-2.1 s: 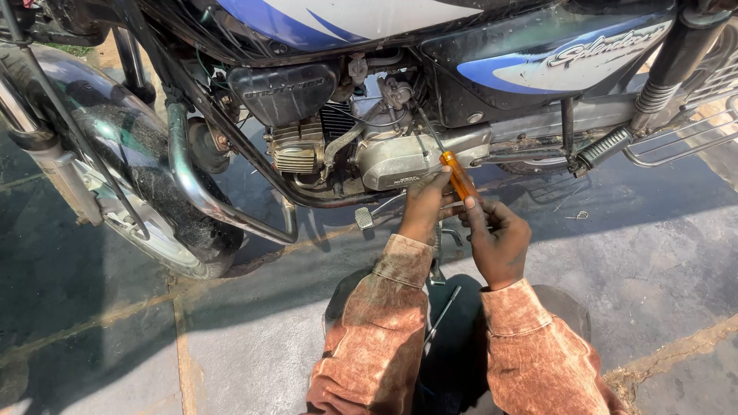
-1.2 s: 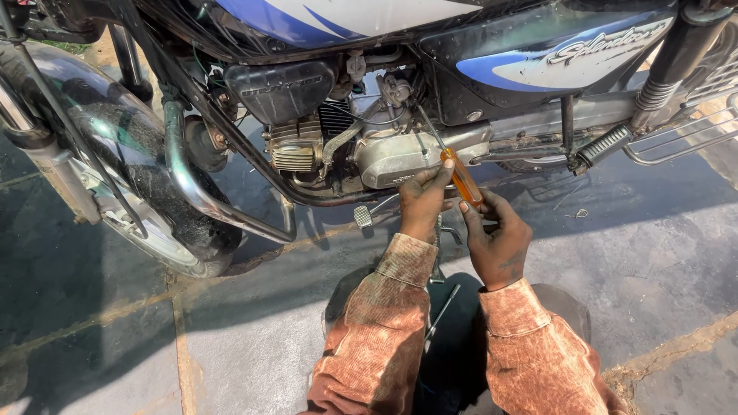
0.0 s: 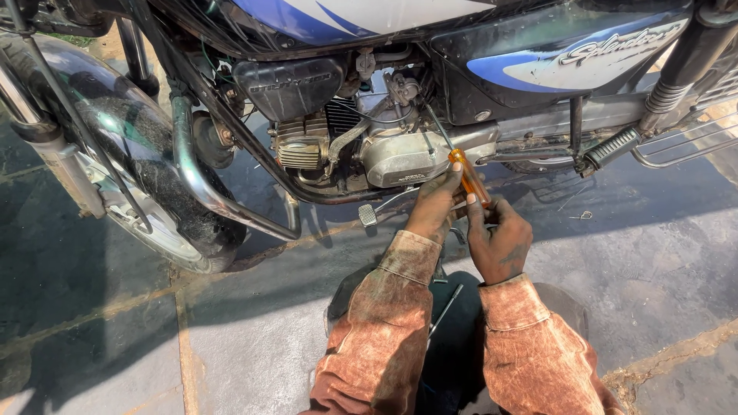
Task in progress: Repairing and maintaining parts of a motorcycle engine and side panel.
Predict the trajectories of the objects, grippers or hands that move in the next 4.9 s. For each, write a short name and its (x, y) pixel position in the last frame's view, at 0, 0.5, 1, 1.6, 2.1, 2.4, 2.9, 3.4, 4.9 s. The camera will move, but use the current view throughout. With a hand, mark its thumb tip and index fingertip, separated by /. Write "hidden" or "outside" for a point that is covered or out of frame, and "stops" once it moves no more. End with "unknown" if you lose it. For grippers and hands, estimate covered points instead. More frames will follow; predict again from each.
orange-handled screwdriver: (457, 158) (451, 159) (446, 157) (454, 155) (452, 154) (449, 162) (440, 200) (438, 196) (431, 224)
left hand: (456, 166)/(472, 171) (456, 167)/(465, 173) (437, 133)/(456, 144) (440, 142)/(462, 159) (461, 144)/(463, 170) (459, 145)/(461, 168) (428, 87)/(397, 84) unknown
right hand: (471, 197)/(477, 204) (468, 199)/(468, 218) (463, 183)/(482, 189) (473, 160)/(468, 158) (501, 159)/(477, 162) (498, 167)/(473, 166) (447, 200)/(436, 207) (445, 207)/(448, 206) (437, 229)/(437, 221)

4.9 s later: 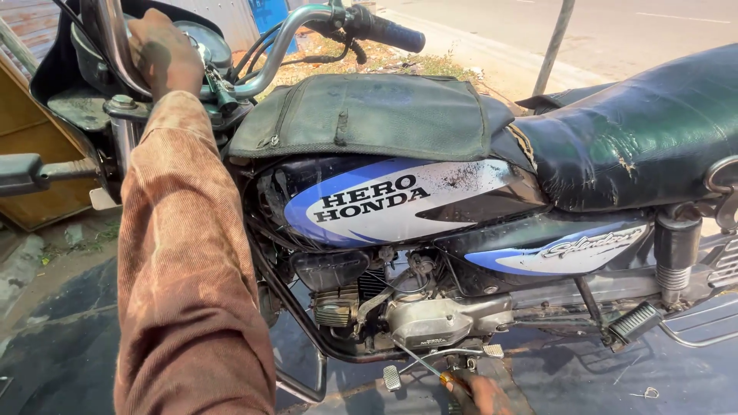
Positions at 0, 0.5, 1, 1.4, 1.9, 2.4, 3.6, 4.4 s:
orange-handled screwdriver: (444, 378) outside outside outside outside hidden hidden hidden
bunch of keys: (219, 90) (206, 27) (280, 236) outside (510, 361) (502, 329) (495, 326) (497, 315)
left hand: (180, 32)/(159, 34) outside (303, 244)/(298, 229) outside/(505, 414) (505, 368)/(502, 338) (485, 311)/(495, 315) (487, 304)/(488, 299) (482, 301)/(484, 304)

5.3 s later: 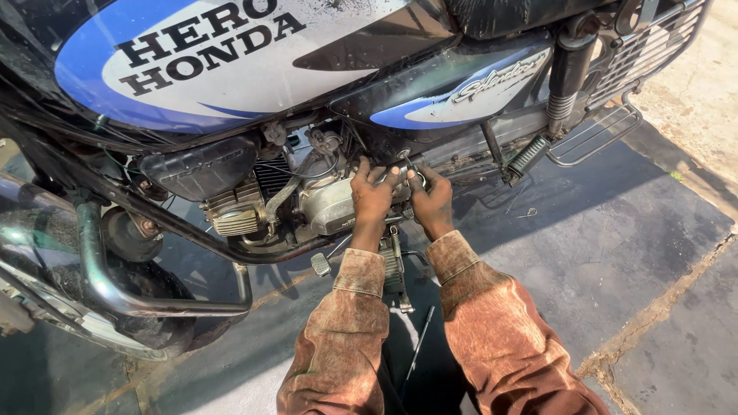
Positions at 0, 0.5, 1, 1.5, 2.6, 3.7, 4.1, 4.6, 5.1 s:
bunch of keys: (412, 175) (438, 170) (447, 165) (437, 166) (410, 182) (416, 185) (415, 183) (429, 182) (424, 176)
left hand: (397, 170)/(363, 158) (401, 160)/(397, 159) (413, 155)/(419, 164) (384, 146)/(366, 148) (375, 150)/(357, 161) (328, 91)/(338, 90) (322, 93)/(324, 99) (374, 95)/(316, 108) (368, 124)/(315, 130)
right hand: (411, 174)/(409, 170) (417, 164)/(419, 156) (422, 164)/(422, 168) (414, 162)/(413, 171) (420, 161)/(405, 176) (424, 165)/(409, 182) (420, 165)/(409, 186) (420, 172)/(412, 192) (395, 187)/(402, 172)

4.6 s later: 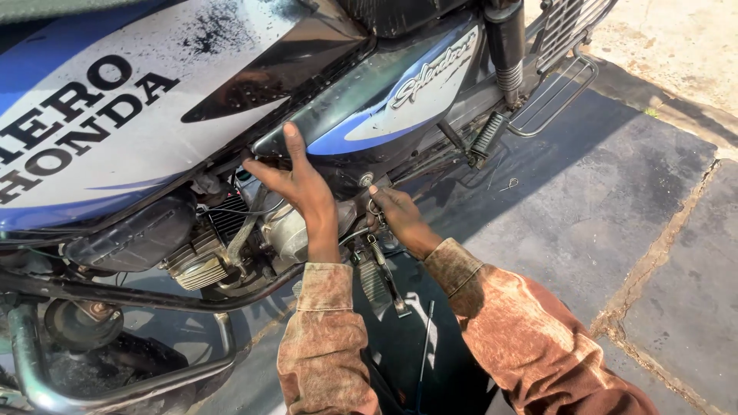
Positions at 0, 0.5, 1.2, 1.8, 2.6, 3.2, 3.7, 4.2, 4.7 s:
orange-handled screwdriver: hidden (373, 383) (373, 383) (369, 374) (532, 176) (527, 75) (512, 68) (516, 65) (520, 49)
black and blue Splendor side panel: (386, 115) (371, 112) (358, 116) (346, 120) stops
left hand: (293, 131)/(246, 151) (299, 159)/(253, 171) (304, 226)/(290, 229) (342, 241)/(325, 229) (386, 191)/(366, 167) (444, 31)/outside (439, 18)/outside (448, 20)/outside (453, 35)/outside
right hand: (372, 188)/(370, 209) (351, 209)/(356, 190) (415, 326)/(407, 323) (392, 388)/(378, 380) (568, 184)/(556, 157) (554, 99)/(555, 69) (541, 92)/(540, 65) (540, 87)/(541, 62) (541, 84)/(542, 49)

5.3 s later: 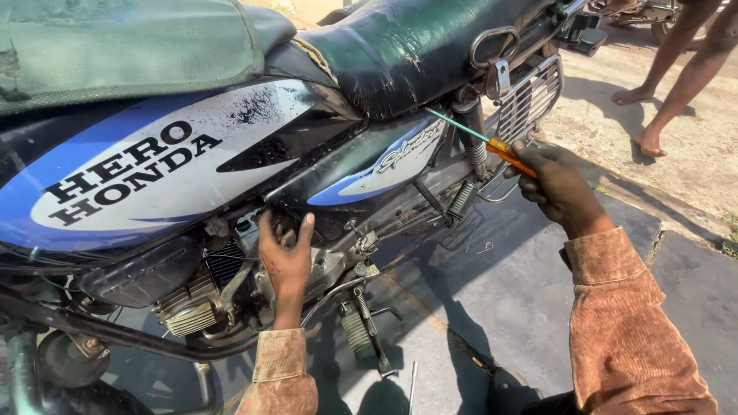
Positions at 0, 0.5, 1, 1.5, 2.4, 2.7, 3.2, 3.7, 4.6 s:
left hand: (307, 209)/(254, 204) (307, 211)/(294, 192) (305, 208)/(290, 187) (304, 201)/(288, 184) (293, 182)/(275, 181) (293, 168)/(259, 179) (299, 168)/(252, 197) (302, 174)/(255, 199) (313, 195)/(283, 202)
right hand: (520, 140)/(508, 151) (512, 158)/(519, 136) (524, 138)/(515, 148) (503, 158)/(508, 132) (503, 151)/(499, 156) (490, 166)/(486, 141) (492, 153)/(495, 148) (491, 156)/(495, 134) (492, 139)/(499, 134)

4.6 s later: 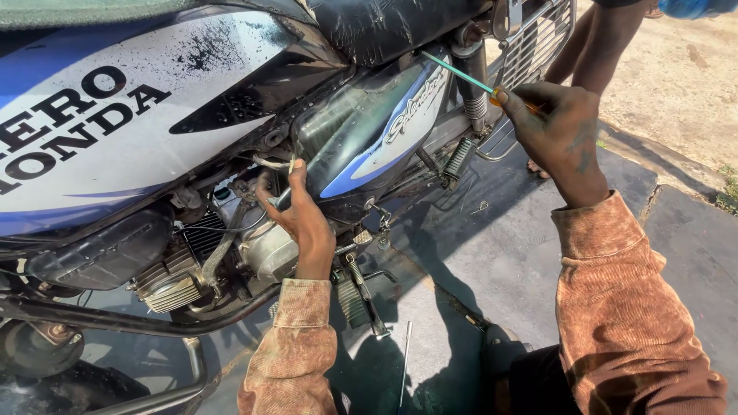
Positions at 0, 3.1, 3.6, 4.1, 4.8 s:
orange-handled screwdriver: (496, 95) (457, 193) (479, 189) (434, 233) (408, 231)
black and blue Splendor side panel: (375, 144) hidden hidden hidden outside
right hand: (504, 94)/(510, 88) (468, 204)/(475, 190) (491, 195)/(499, 189) (453, 248)/(446, 232) (421, 238)/(411, 235)

